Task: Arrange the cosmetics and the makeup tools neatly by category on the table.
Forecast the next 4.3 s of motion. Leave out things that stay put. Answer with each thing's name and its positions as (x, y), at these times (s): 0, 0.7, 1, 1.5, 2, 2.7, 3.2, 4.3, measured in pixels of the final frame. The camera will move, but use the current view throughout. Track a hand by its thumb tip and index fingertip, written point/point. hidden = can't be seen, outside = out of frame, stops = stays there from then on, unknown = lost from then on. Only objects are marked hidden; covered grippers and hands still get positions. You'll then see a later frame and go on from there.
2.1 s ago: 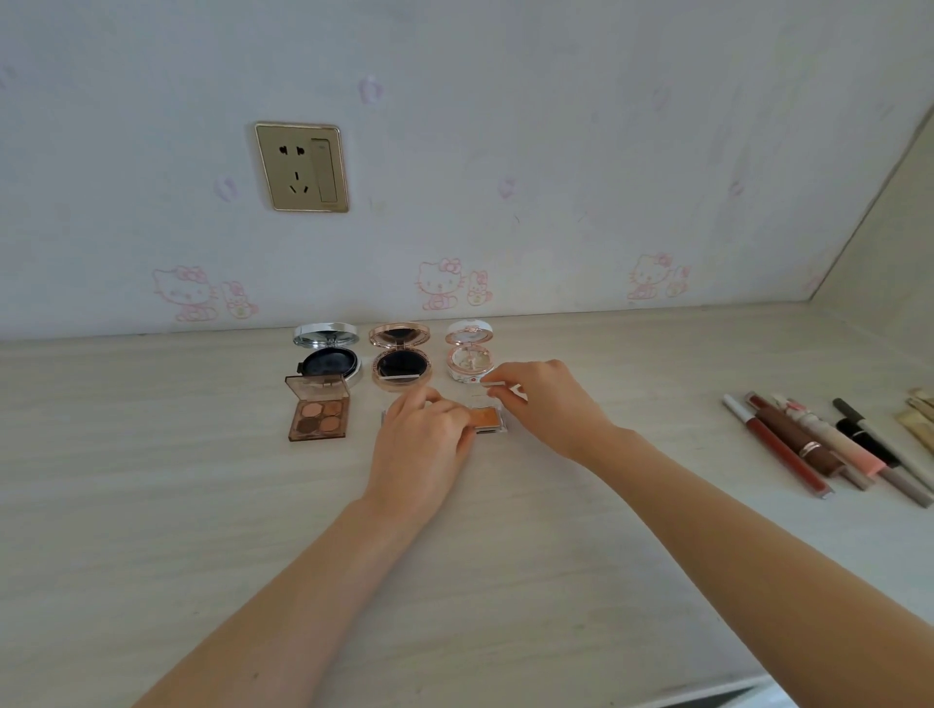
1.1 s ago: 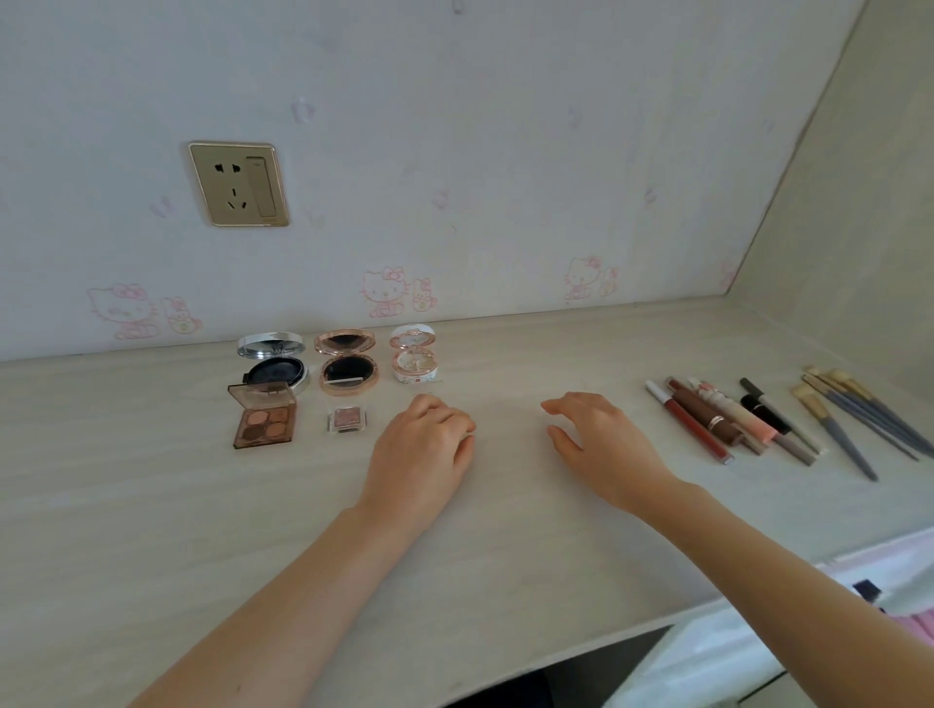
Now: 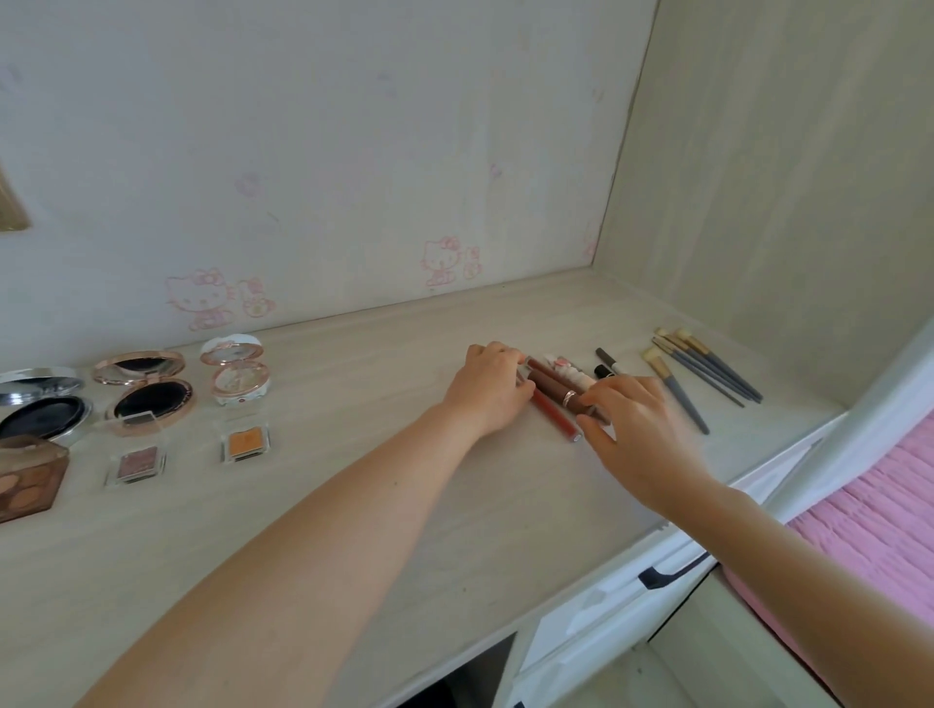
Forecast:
brown and rose-gold lipstick: (574, 400) (573, 402) (572, 400) (558, 387) (446, 407) (169, 520) hidden (124, 544)
brown lipstick cap: (544, 380) (546, 381) (544, 378) (528, 357) (421, 358) (238, 490) (181, 538) (214, 500)
left hand: (527, 377)/(521, 354) (532, 382)/(531, 368) (528, 381)/(528, 363) (521, 357)/(518, 341) (436, 380)/(437, 377) (237, 503)/(247, 481) (177, 538)/(192, 517) (169, 552)/(157, 531)
right hand: (584, 417)/(584, 402) (584, 417)/(592, 402) (583, 416)/(589, 403) (566, 404)/(566, 388) (460, 422)/(465, 414) (294, 444)/(284, 450) (201, 537)/(201, 520) (242, 502)/(234, 483)

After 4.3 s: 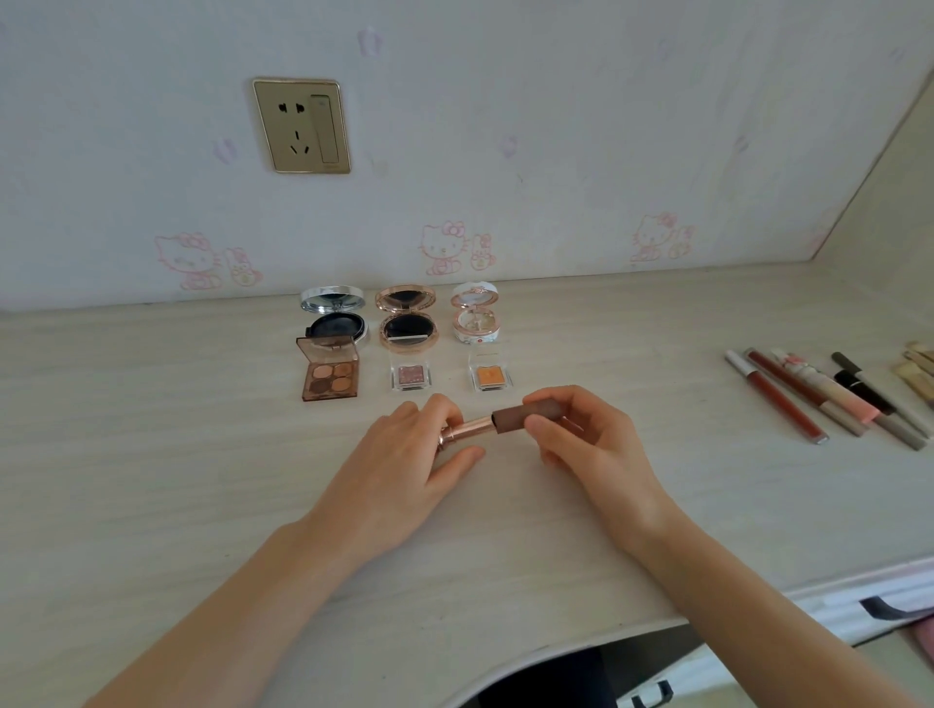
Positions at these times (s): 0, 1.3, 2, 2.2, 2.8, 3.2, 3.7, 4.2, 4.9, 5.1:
brown and rose-gold lipstick: (458, 432) (548, 335) (543, 293) (540, 297) stops
brown lipstick cap: (525, 415) (595, 340) (567, 299) (562, 303) (552, 303) stops
black lipstick: (846, 380) (846, 380) (846, 380) (846, 380) (846, 380) (846, 380) (846, 380) (846, 380) (853, 390) (869, 377)
black lipstick cap: (876, 400) (876, 400) (876, 400) (876, 400) (876, 400) (876, 400) (876, 400) (876, 400) (875, 399) (896, 384)
left hand: (482, 448)/(462, 430) (559, 338)/(549, 334) (551, 297)/(541, 280) (549, 300)/(537, 283) (537, 307)/(527, 290) (538, 283)/(540, 257) (655, 319)/(667, 298) (822, 360)/(813, 354) (858, 368)/(841, 381) (871, 359)/(865, 373)
right hand: (529, 423)/(525, 405) (593, 338)/(591, 312) (568, 307)/(565, 291) (564, 310)/(560, 296) (553, 313)/(552, 292) (600, 310)/(603, 287) (770, 362)/(759, 340) (914, 401)/(906, 386) (890, 394)/(893, 393) (908, 385)/(914, 378)

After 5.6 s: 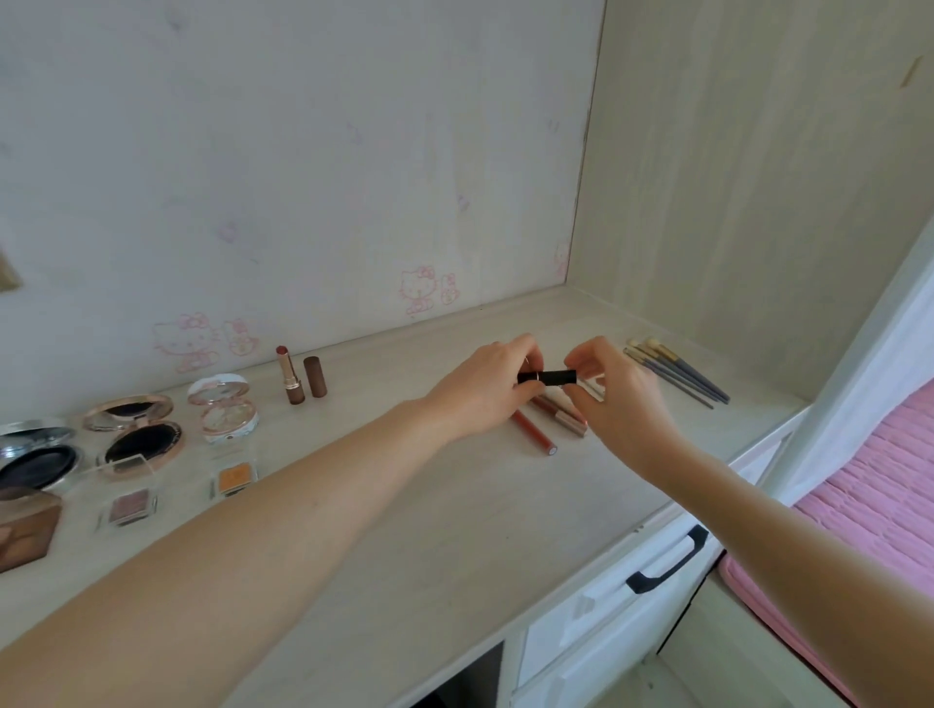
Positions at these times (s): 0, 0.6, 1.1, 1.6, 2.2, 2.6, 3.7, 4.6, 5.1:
black lipstick: (528, 378) (368, 467) (254, 516) (237, 523) (216, 531) (216, 520) (309, 396) (297, 397) (294, 404)
black lipstick cap: (559, 377) (396, 461) (271, 514) (243, 538) (279, 509) (285, 504) (342, 410) (323, 400) (323, 401)
left hand: (541, 381)/(538, 372) (380, 467)/(386, 458) (250, 525)/(272, 508) (249, 547)/(236, 555) (225, 536)/(228, 531) (217, 536)/(228, 528) (314, 396)/(295, 396) (303, 399)/(285, 393) (293, 392)/(271, 379)
right hand: (568, 382)/(566, 365) (407, 464)/(394, 452) (275, 515)/(260, 512) (254, 533)/(234, 530) (290, 506)/(276, 493) (296, 499)/(286, 490) (340, 411)/(338, 402) (327, 406)/(322, 394) (344, 402)/(345, 386)

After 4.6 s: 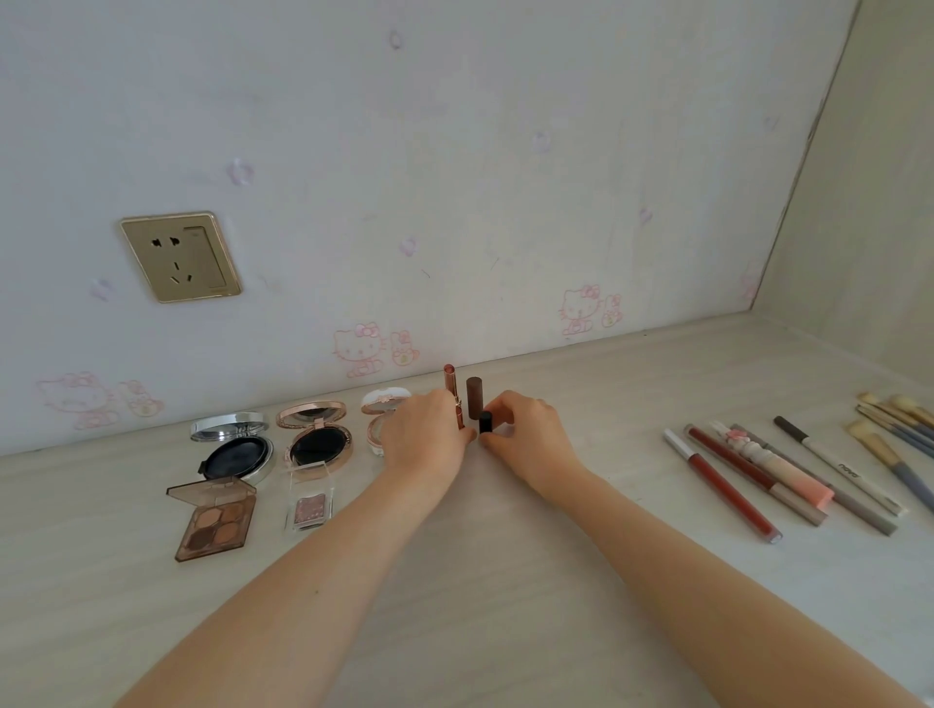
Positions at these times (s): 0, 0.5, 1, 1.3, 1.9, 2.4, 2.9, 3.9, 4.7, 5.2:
pink lip gloss with white bunny cap: (779, 467) (779, 467) (779, 467) (779, 467) (785, 469) (781, 459) (768, 439) (503, 487) (450, 547) (360, 601)
left hand: (467, 421)/(449, 413) (460, 413)/(438, 397) (513, 446)/(503, 429) (640, 464)/(628, 446) (744, 441)/(722, 420) (756, 442)/(723, 408) (715, 403)/(701, 386) (503, 503)/(476, 452) (458, 548)/(464, 526) (354, 631)/(353, 593)
right hand: (489, 431)/(484, 417) (508, 430)/(508, 412) (626, 465)/(616, 442) (732, 505)/(717, 478) (817, 489)/(812, 476) (816, 483)/(819, 473) (817, 464)/(801, 443) (549, 523)/(542, 511) (468, 541)/(475, 520) (373, 603)/(384, 585)

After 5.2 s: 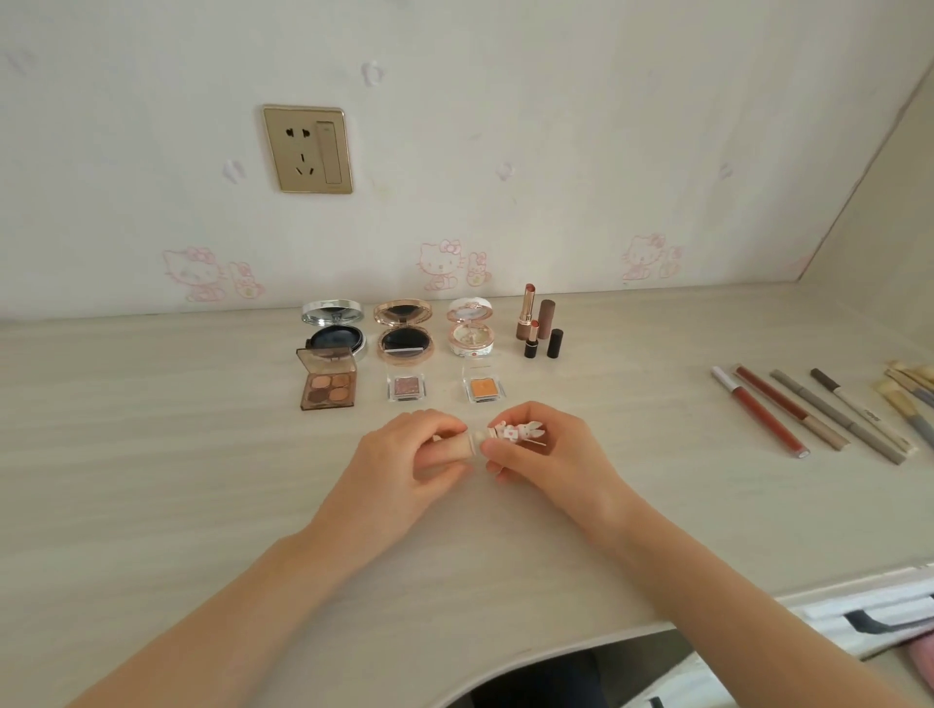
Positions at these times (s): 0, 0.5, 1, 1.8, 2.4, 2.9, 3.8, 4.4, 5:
pink lip gloss with white bunny cap: (476, 442) (471, 459) (472, 453) (473, 451) (478, 441) (487, 442) (558, 432) (580, 414) (545, 398)
left hand: (464, 467)/(468, 437) (469, 472)/(468, 454) (467, 467)/(463, 443) (462, 466)/(460, 437) (466, 460)/(463, 440) (471, 470)/(470, 458) (547, 489)/(558, 438) (595, 470)/(599, 454) (565, 445)/(566, 432)
right hand: (484, 447)/(491, 437) (487, 466)/(485, 447) (486, 459)/(485, 445) (487, 459)/(488, 444) (500, 456)/(509, 414) (511, 442)/(505, 401) (566, 408)/(554, 382) (574, 385)/(561, 379) (531, 375)/(533, 372)

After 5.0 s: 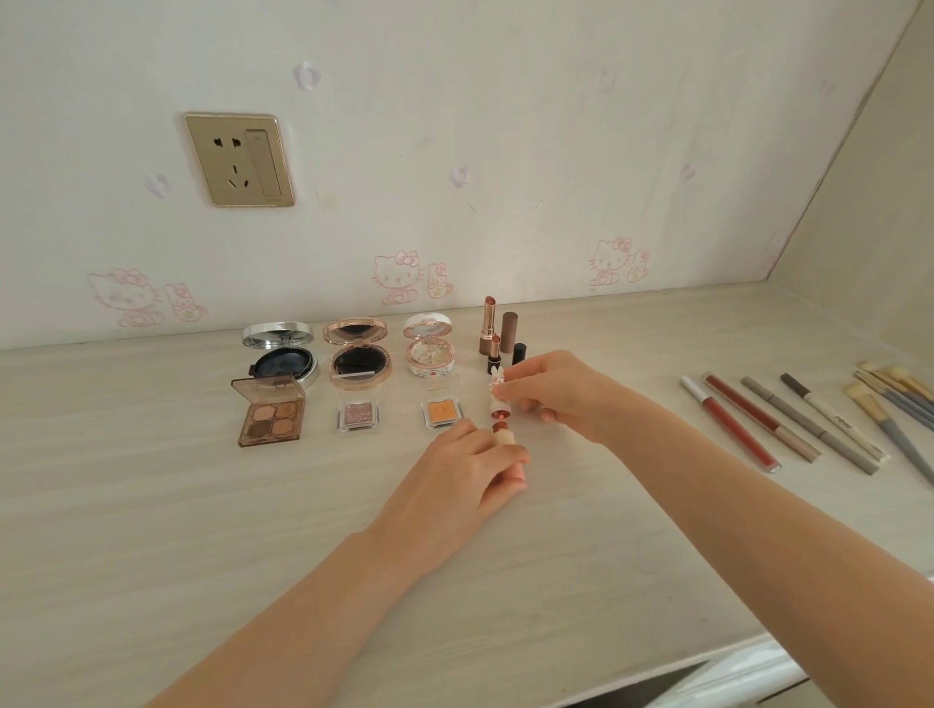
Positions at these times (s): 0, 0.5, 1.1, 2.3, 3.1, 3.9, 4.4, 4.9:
slim reddish-brown lip pen with beige cap: (762, 416) (762, 416) (762, 416) (762, 416) (780, 410) (769, 378) (700, 375) (533, 433)
left hand: (525, 474)/(527, 458) (528, 478)/(531, 450) (525, 470)/(525, 444) (742, 389)/(747, 390) (743, 386)/(739, 363) (733, 335)/(723, 316) (657, 344)/(653, 330) (516, 464)/(520, 415)
right hand: (492, 396)/(494, 391) (481, 397)/(488, 390) (554, 400)/(545, 391) (842, 447)/(825, 431) (817, 437)/(814, 418) (820, 414)/(812, 399) (767, 404)/(741, 413) (603, 400)/(585, 414)

